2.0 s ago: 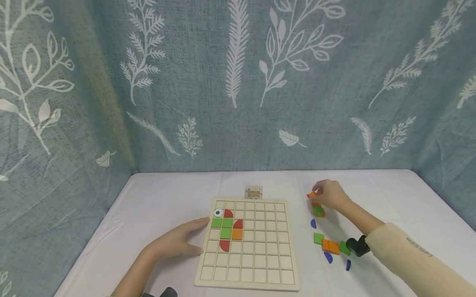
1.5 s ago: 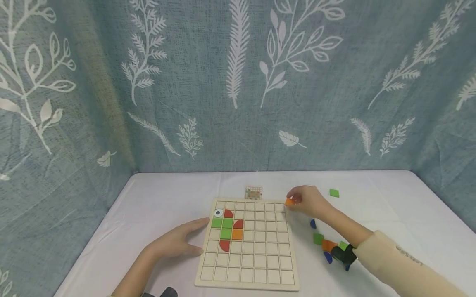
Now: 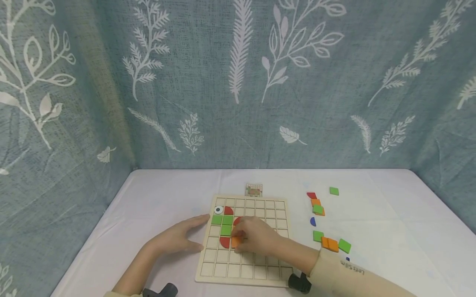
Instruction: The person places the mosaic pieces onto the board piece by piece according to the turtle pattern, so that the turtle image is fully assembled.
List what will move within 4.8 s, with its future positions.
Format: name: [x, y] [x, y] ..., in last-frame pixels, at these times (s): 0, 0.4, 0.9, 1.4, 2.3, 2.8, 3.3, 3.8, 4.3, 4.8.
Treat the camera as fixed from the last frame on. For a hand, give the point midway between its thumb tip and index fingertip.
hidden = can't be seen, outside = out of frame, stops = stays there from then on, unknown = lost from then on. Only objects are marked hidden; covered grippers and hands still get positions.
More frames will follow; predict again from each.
blue semicircle tile: [313, 221] [313, 221] [313, 221] [313, 221] [313, 220] [313, 216] [301, 215] [266, 231] [240, 242] [236, 253]
right hand: [224, 240] [223, 243] [249, 224] [296, 217] [298, 222] [299, 217] [287, 216] [253, 230] [229, 241] [225, 251]

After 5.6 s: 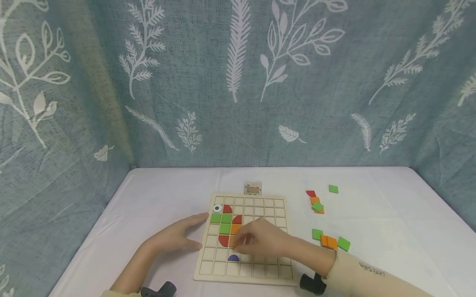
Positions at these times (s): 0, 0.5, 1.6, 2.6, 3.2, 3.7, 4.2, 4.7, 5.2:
green square tile: [318, 206] [318, 206] [316, 205] [302, 205] [264, 210] [248, 218] stops
right hand: [226, 244] [265, 214] [303, 205] [289, 205] [254, 210] [235, 220] [235, 219] [235, 220] [239, 217]

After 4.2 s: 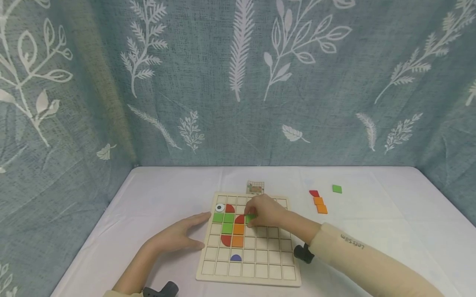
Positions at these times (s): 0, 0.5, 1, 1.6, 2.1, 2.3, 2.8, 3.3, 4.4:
right hand: [237, 219] [238, 220] [241, 217] [259, 208] [292, 203] [300, 205] [304, 207] [304, 210] [305, 201]

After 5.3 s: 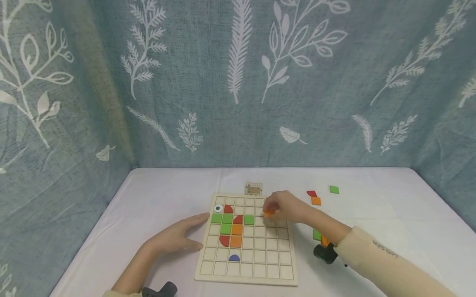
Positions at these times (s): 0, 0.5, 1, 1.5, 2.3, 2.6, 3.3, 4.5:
orange square tile: [269, 214] [250, 229] stops
green square tile: [317, 235] [317, 235] [317, 235] [317, 235] [317, 235] [317, 235] [315, 233] [251, 240]
right hand: [257, 215] [237, 226] [235, 230] [243, 226] [287, 225] [299, 231] [299, 231] [239, 238]

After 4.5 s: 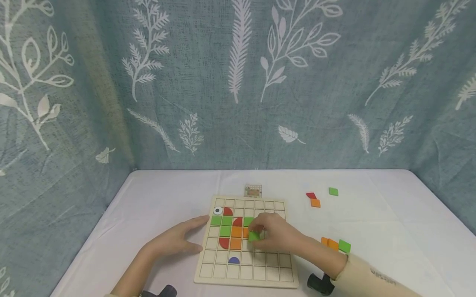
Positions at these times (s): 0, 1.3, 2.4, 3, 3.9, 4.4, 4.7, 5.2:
orange square tile: [315, 203] [315, 203] [315, 203] [314, 194] [314, 194] [308, 195] [294, 198] [273, 205]
right hand: [242, 235] [238, 239] [278, 209] [299, 193] [299, 196] [294, 196] [280, 199] [260, 206]

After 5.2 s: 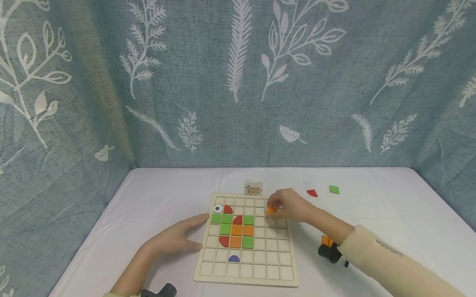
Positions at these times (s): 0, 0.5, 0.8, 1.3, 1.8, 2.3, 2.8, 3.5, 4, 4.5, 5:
orange square tile: [271, 210] [260, 219] stops
green square tile: [334, 190] [334, 190] [334, 190] [334, 190] [334, 190] hidden hidden [335, 188] [336, 189] [332, 187] [317, 191]
right hand: [259, 210] [246, 219] [247, 219] [246, 219] [259, 207] [286, 199] [314, 186] [321, 188] [321, 190] [317, 187] [303, 191]

